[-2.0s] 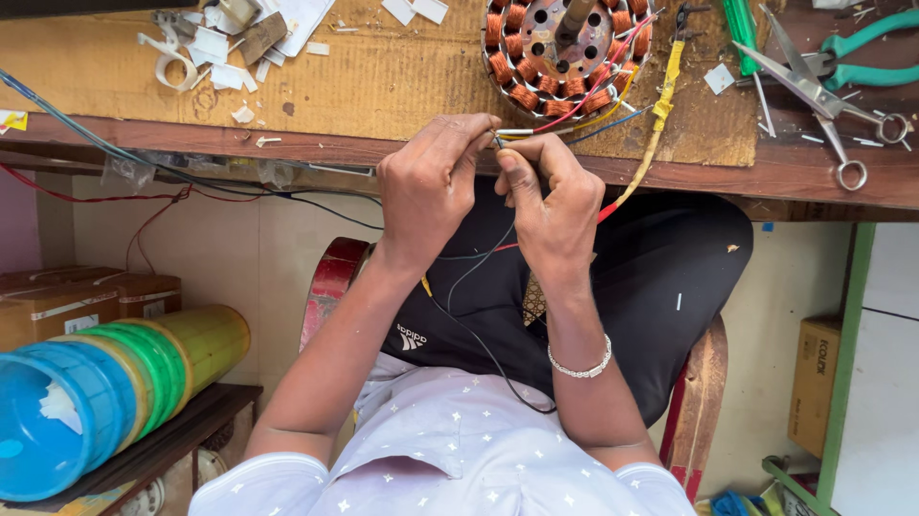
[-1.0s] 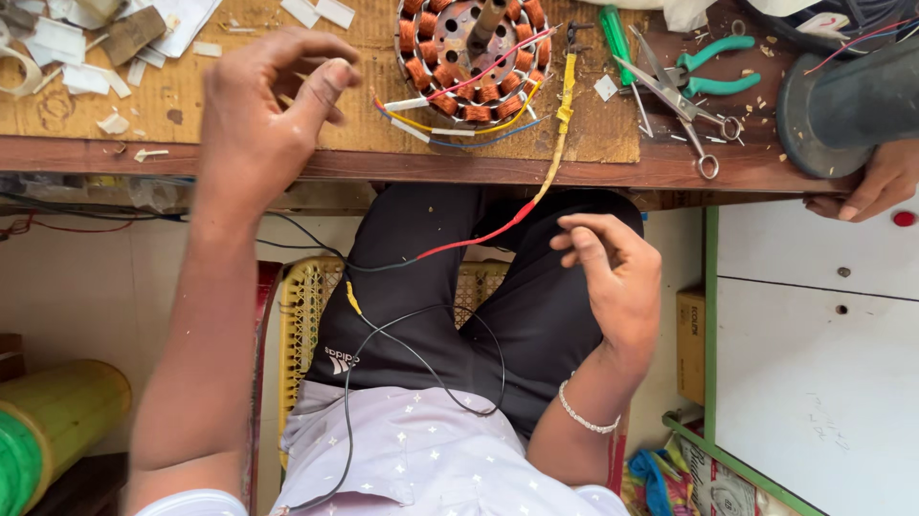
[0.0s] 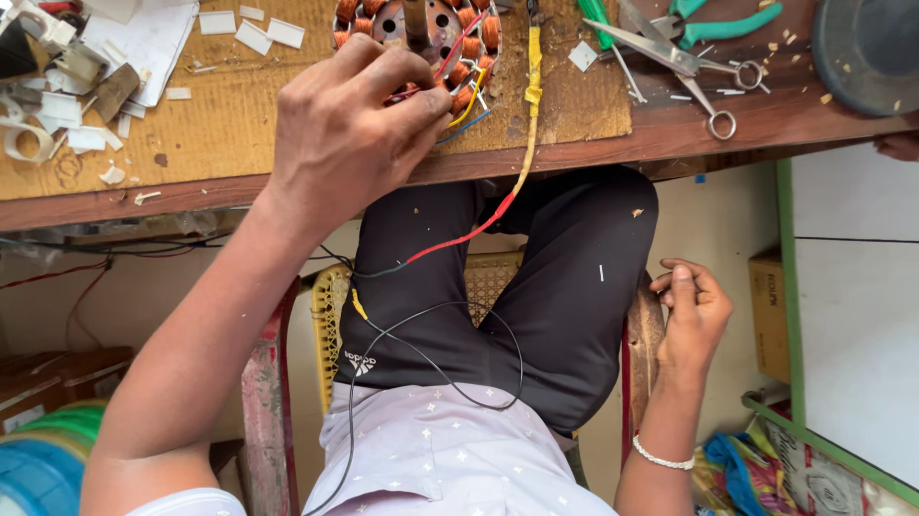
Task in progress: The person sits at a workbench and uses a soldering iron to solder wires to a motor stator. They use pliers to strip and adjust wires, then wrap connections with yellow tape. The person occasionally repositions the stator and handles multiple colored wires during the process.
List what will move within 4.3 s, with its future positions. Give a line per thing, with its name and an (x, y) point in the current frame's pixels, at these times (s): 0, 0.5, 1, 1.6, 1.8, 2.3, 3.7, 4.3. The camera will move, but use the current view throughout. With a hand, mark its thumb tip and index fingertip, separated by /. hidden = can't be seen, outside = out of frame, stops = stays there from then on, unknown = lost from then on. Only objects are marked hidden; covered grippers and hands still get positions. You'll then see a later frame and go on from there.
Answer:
copper-wound motor stator with colored leads: (421, 46) (419, 49) (414, 38) (412, 42) (405, 37) (410, 20) stops
left hand: (433, 116)/(433, 105) (406, 105)/(406, 81) (433, 105)/(441, 90) (413, 101)/(406, 75) (410, 105)/(413, 82) (410, 106)/(418, 76) (264, 84)/(248, 70) (2, 283)/(9, 282)
right hand: (676, 267)/(665, 262) (672, 263)/(660, 261) (671, 262)/(659, 258) (664, 259)/(654, 255) (661, 260)/(651, 256) (660, 258)/(651, 254) (655, 252)/(649, 245) (662, 257)/(656, 250)

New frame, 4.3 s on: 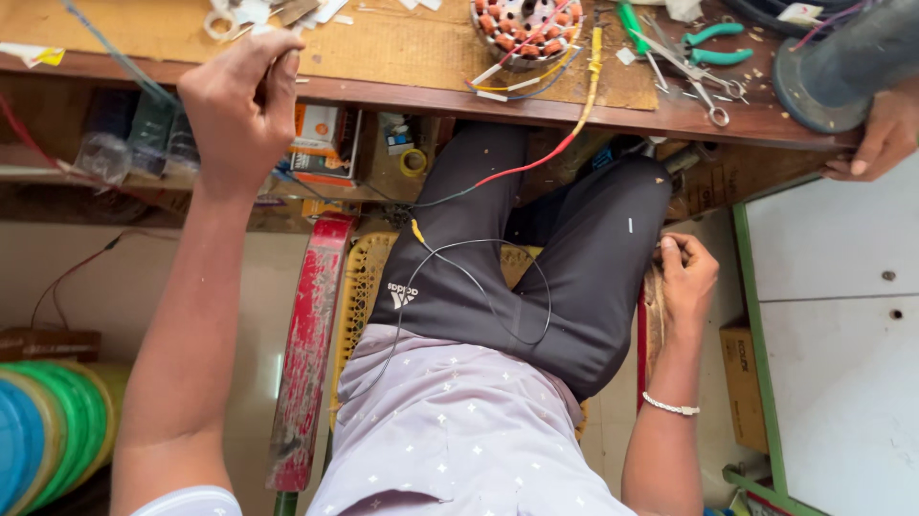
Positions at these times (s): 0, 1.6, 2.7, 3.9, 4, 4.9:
copper-wound motor stator with colored leads: (527, 20) (547, 30) (510, 51) (513, 24) (517, 26) (520, 1)
left hand: (284, 52)/(294, 50) (535, 32)/(529, 34) outside outside outside (537, 40)/outside
right hand: (666, 241)/(661, 238) (664, 238)/(659, 234) (674, 267)/(665, 268) (577, 45)/(603, 22) (554, 31)/outside (545, 30)/outside

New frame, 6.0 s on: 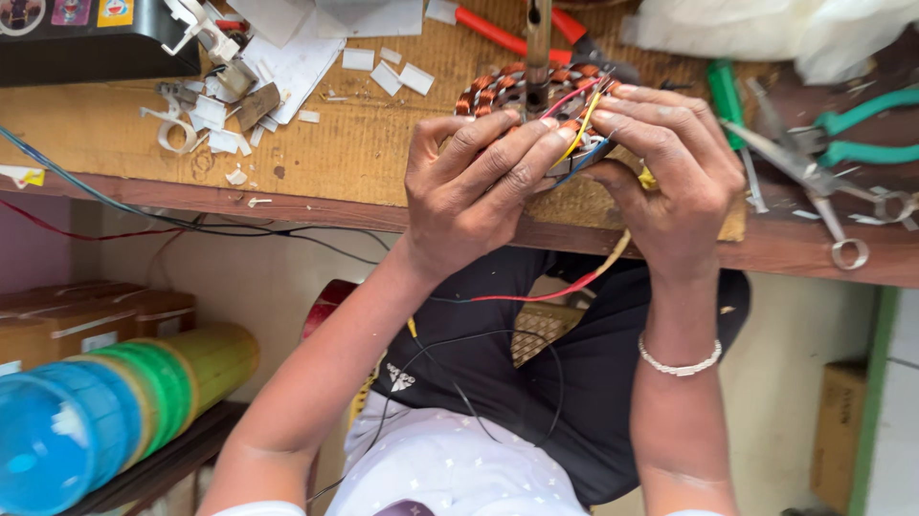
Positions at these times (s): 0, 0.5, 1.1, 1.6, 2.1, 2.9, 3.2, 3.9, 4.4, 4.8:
copper-wound motor stator with colored leads: (534, 107) (528, 133) (555, 126) (560, 149) (563, 152) (571, 140) (573, 128) (554, 147) stops
left hand: (545, 168)/(564, 133) (403, 172)/(412, 127) (518, 158)/(469, 62) (510, 171)/(474, 61) (498, 149)/(460, 48) (505, 150)/(462, 72) (489, 143)/(447, 58) (445, 137)/(443, 98) (481, 257)/(488, 232) (475, 164)/(490, 120)
right hand: (570, 168)/(602, 114) (593, 193)/(592, 157) (758, 127)/(742, 115) (736, 143)/(719, 118) (666, 165)/(681, 101) (663, 130)/(653, 86) (667, 132)/(658, 85) (750, 148)/(719, 149) (742, 157)/(717, 161) (738, 152)/(714, 160)

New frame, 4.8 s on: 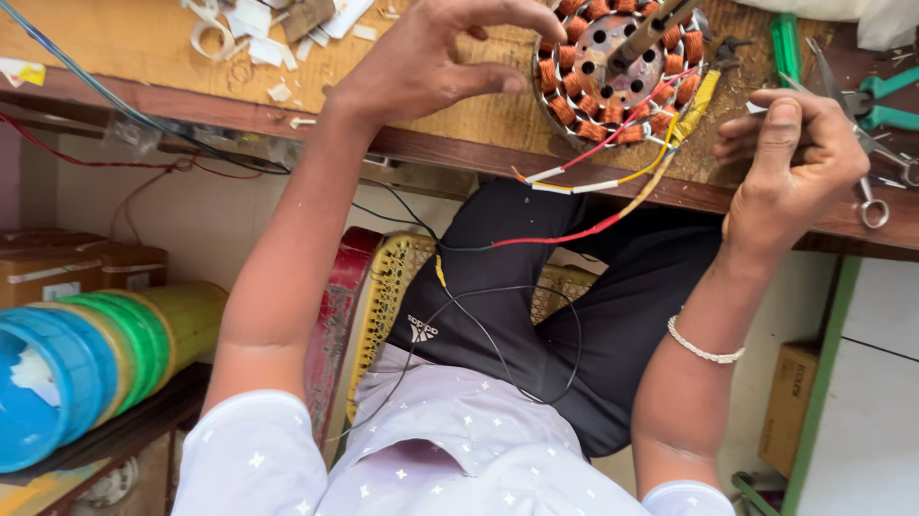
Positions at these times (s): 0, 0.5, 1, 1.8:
copper-wound motor stator with colored leads: (619, 64) (619, 64) (619, 64) (654, 36)
left hand: (528, 91)/(552, 42) (546, 100)/(560, 88) (461, 33)/(479, 47) (481, 135)/(471, 129)
right hand: (784, 98)/(754, 109) (765, 106)/(743, 113) (770, 109)/(743, 111) (796, 77)/(768, 77)

